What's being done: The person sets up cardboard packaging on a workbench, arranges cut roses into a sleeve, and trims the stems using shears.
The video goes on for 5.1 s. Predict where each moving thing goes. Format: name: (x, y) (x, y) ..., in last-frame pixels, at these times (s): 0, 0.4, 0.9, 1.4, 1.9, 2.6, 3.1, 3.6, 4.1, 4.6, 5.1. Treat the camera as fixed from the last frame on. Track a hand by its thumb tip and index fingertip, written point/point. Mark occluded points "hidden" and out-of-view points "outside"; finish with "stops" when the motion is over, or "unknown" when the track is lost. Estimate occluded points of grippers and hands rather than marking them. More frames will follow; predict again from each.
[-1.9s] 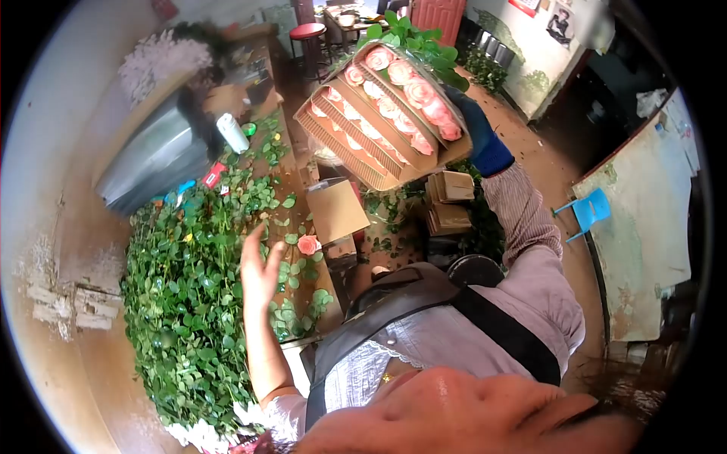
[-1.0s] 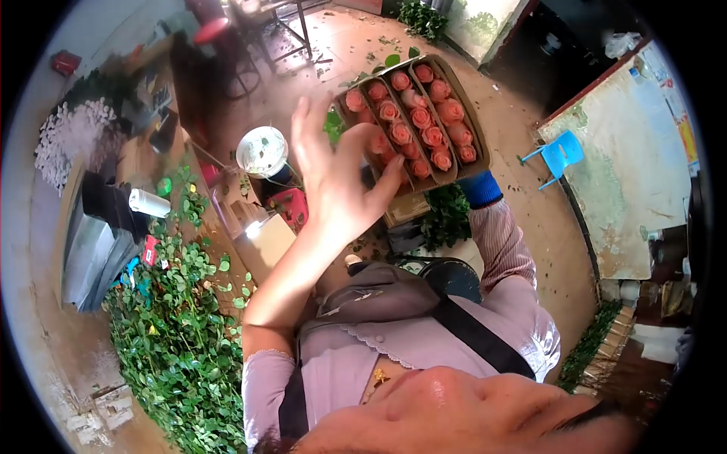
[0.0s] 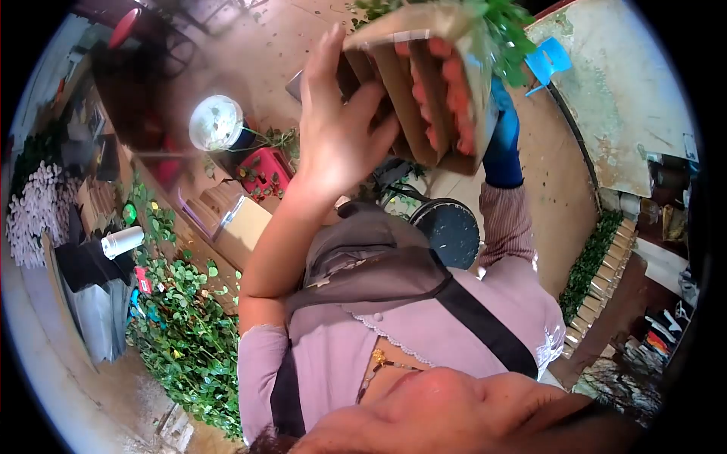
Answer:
bundle of pink roses wrapped in brown cardboard: (432, 82) (483, 137) (407, 28) (314, 3) (301, 27) (287, 55) (287, 55) hidden hidden hidden hidden
left hand: (389, 115)/(382, 84) (315, 234)/(307, 228) (301, 277)/(298, 278) (302, 271)/(304, 275) (300, 251)/(304, 258) (277, 258)/(278, 256) (249, 425)/(219, 437) outside outside outside outside
right hand: (493, 85)/(475, 65) (492, 145)/(491, 139) (419, 33)/(418, 24) outside (285, 26)/(292, 29) (229, 146)/(224, 146) (194, 355)/(189, 353) (243, 357)/(241, 355) (285, 406)/(279, 405) (326, 420)/(321, 420) (331, 413)/(323, 410)

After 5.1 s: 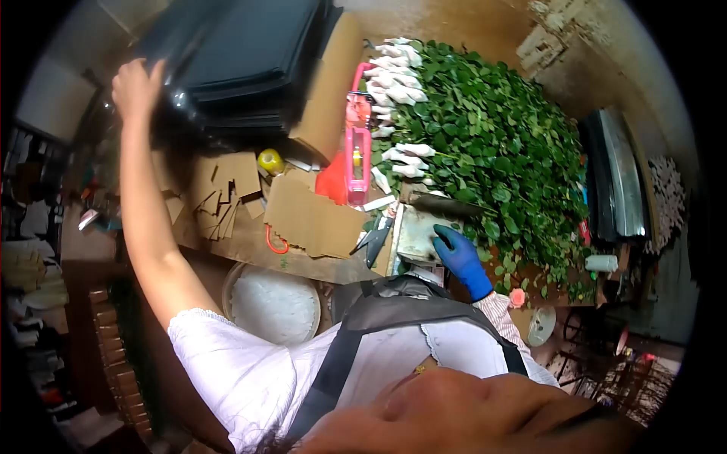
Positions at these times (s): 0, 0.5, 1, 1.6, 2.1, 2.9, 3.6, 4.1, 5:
black corrugated wrapping sheet: (244, 51) (254, 43) (500, 207) (485, 261) (441, 243) (436, 228) (441, 232) stops
small brown cardboard square: hidden hidden hidden hidden hidden (338, 232) (353, 228) (429, 222) (407, 227)
left hand: (160, 63)/(140, 59) outside (524, 223)/(547, 213) (476, 255)/(479, 292) (428, 250)/(437, 219) (420, 248)/(430, 218) (354, 228)/(345, 221) (408, 214)/(405, 210) (414, 251)/(423, 232)
right hand: (436, 242)/(437, 228) (442, 244)/(439, 225) (602, 264)/(607, 242) (546, 241)/(548, 226) (454, 212)/(460, 201) (427, 276)/(421, 248) (431, 254)/(428, 236) (444, 224)/(444, 224) (509, 171)/(506, 159)

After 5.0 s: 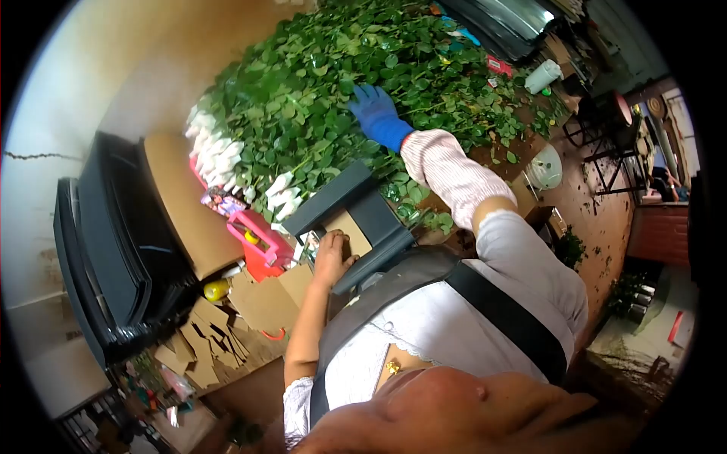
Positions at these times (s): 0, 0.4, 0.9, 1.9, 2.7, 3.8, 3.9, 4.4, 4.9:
leafy rose stem: hidden (331, 150) (399, 226) (399, 226) (399, 226) hidden hidden hidden hidden
leafy rose stem: hidden hidden hidden hidden hidden (316, 100) (286, 89) hidden hidden
leafy rose stem: hidden hidden hidden hidden hidden hidden hidden (335, 139) (321, 102)
left hand: (354, 258)/(346, 239) (356, 257)/(345, 236) (358, 255)/(353, 244) (359, 255)/(335, 225) (349, 249)/(347, 244) (341, 240)/(338, 231) stops
right hand: (361, 114)/(349, 105) (395, 116)/(369, 110) (416, 166)/(401, 156) (422, 184)/(408, 185) (401, 104)/(388, 91) (362, 82)/(352, 74) (350, 37)/(339, 26) (369, 111)/(357, 105) (371, 79)/(362, 69)

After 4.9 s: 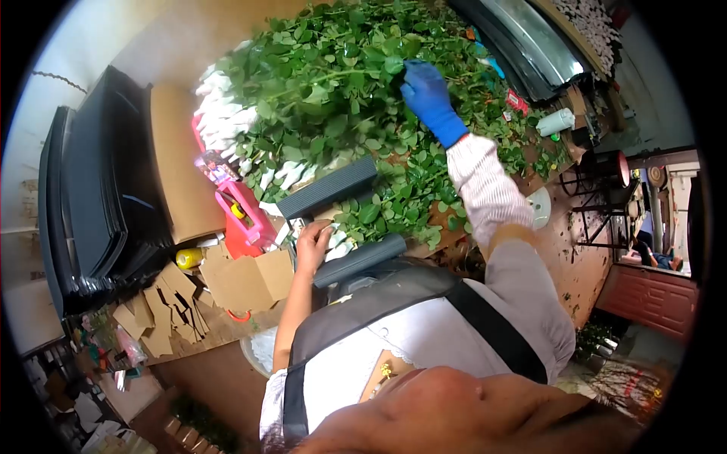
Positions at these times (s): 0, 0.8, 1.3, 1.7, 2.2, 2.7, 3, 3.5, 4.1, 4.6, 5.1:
leafy rose stem: (346, 91) (388, 194) hidden hidden hidden hidden hidden hidden hidden hidden hidden
pair of leafy rose stems: hidden hidden hidden (381, 116) (375, 186) (384, 187) hidden hidden hidden hidden hidden
left hand: (330, 230)/(328, 224) (332, 230)/(321, 214) (331, 229)/(320, 216) (332, 230)/(320, 216) (330, 234)/(318, 221) (327, 228)/(317, 213) (326, 227)/(317, 214) (332, 230)/(323, 218) (311, 224)/(313, 230) (307, 222)/(304, 228) (307, 238)/(302, 242)
right hand: (402, 82)/(396, 70) (432, 180)/(420, 175) (393, 142)/(385, 137) (416, 114)/(409, 101) (419, 152)/(399, 142) (409, 177)/(408, 176) (386, 200)/(389, 189) (343, 209)/(348, 205) (342, 201)/(340, 196) (341, 213)/(347, 206) (344, 224)/(345, 207)

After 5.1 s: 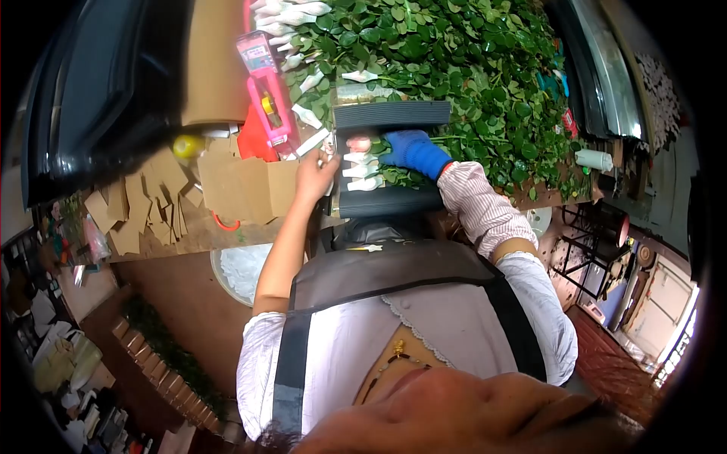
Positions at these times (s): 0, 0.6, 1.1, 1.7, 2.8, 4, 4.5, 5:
left hand: (338, 158)/(328, 161) (355, 162)/(346, 164) (304, 156)/(306, 162) (308, 156)/(307, 170) (349, 177)/(340, 180) (251, 283)/(259, 277) (360, 181)/(334, 151) (363, 186)/(349, 148)
right hand: (381, 158)/(386, 141) (379, 157)/(388, 143) (380, 164)/(387, 142) (381, 166)/(387, 144) (387, 171)/(386, 147) (374, 184)/(384, 176) (373, 184)/(375, 175) (378, 168)/(379, 168)

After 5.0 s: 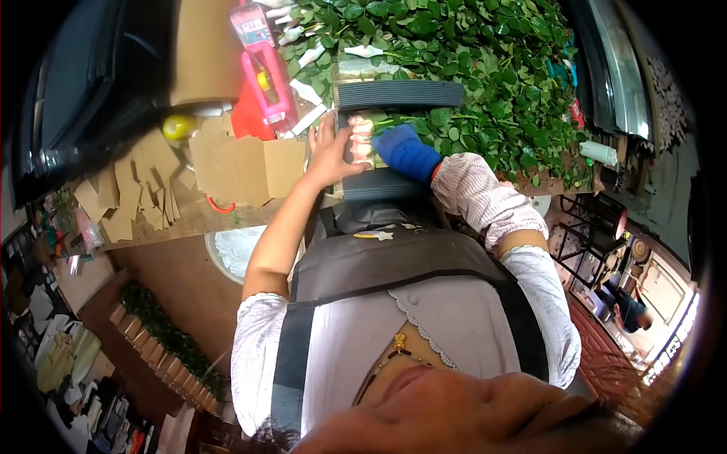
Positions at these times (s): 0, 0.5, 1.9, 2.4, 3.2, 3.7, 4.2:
left hand: (365, 166)/(351, 126) (367, 153)/(353, 127) (370, 130)/(352, 116) (367, 132)/(353, 119) (366, 132)/(349, 124) (366, 134)/(339, 118) (240, 20)/(223, 1)
right hand: (381, 148)/(383, 147) (380, 142)/(387, 136) (379, 130)/(380, 124) (373, 123)/(381, 121) (366, 127)/(364, 121) (380, 156)/(371, 128) (388, 174)/(385, 153)

